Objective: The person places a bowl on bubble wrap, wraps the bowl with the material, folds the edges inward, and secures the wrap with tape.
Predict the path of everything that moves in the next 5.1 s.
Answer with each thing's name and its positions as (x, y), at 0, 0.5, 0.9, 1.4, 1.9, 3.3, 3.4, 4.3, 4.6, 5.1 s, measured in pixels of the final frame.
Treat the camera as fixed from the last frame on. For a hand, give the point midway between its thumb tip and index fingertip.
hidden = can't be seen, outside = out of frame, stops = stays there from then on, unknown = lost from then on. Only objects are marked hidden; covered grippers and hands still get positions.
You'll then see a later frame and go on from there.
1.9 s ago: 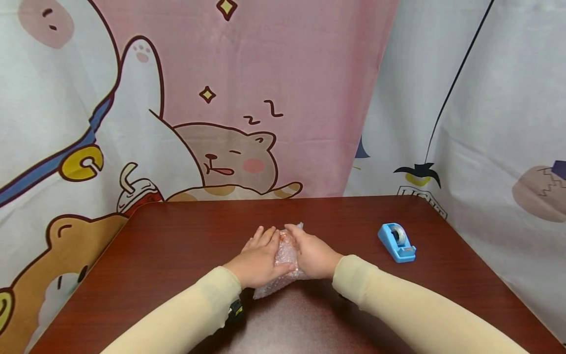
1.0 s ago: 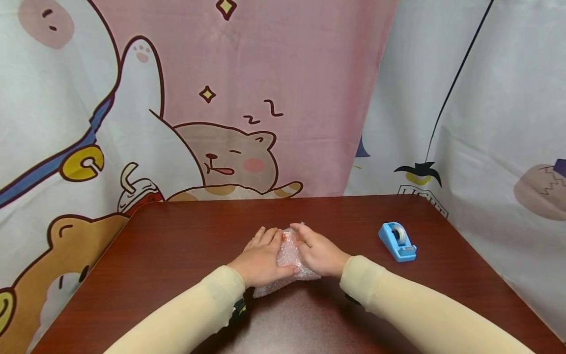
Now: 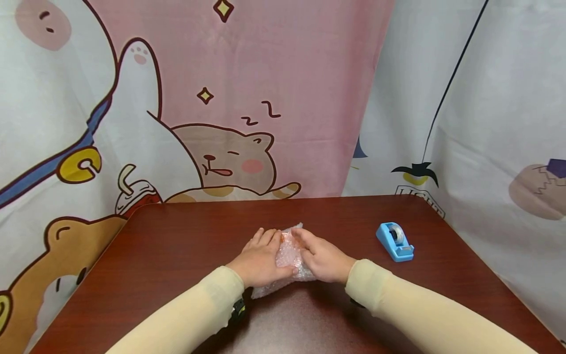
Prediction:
right hand: (303, 240) (316, 235) (343, 229) (391, 228) (412, 241) (412, 244) (413, 243) (410, 239) stops

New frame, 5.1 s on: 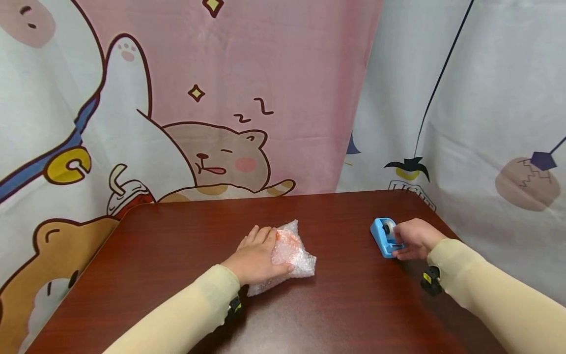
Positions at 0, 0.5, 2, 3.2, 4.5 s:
right hand: (402, 234) (402, 235) (401, 238) (398, 243) (393, 254)

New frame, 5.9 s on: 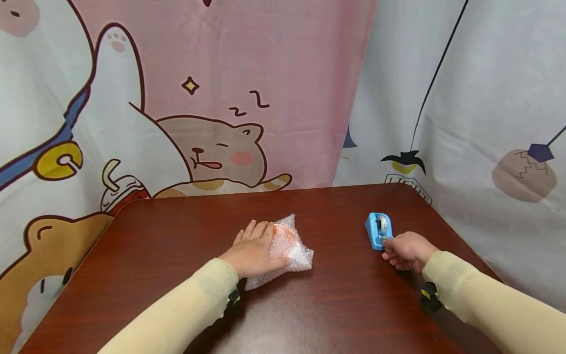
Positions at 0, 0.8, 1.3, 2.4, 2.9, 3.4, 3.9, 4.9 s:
strip of clear tape: (385, 236) (385, 236) (385, 236) (386, 236) (385, 236) (388, 241) (364, 238) (302, 238)
right hand: (392, 249) (392, 250) (393, 251) (394, 250) (395, 250) (396, 255) (373, 245) (314, 244)

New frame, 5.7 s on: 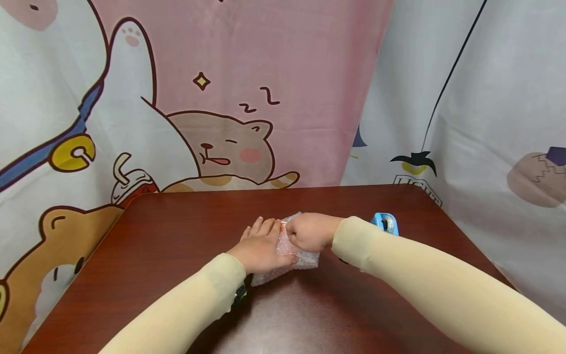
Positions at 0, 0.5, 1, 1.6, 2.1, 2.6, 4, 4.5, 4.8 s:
right hand: (299, 242) (297, 245) (299, 247) (299, 249) (300, 248) (306, 244) (310, 249) stops

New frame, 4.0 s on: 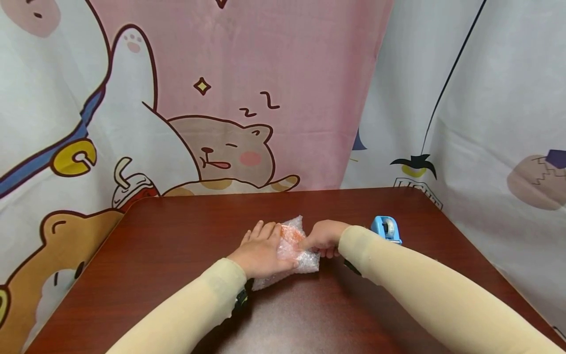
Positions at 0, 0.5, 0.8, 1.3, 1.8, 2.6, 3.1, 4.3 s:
right hand: (311, 253) (310, 253) (310, 253) (311, 253) (314, 251) (317, 250) (318, 247) (321, 229)

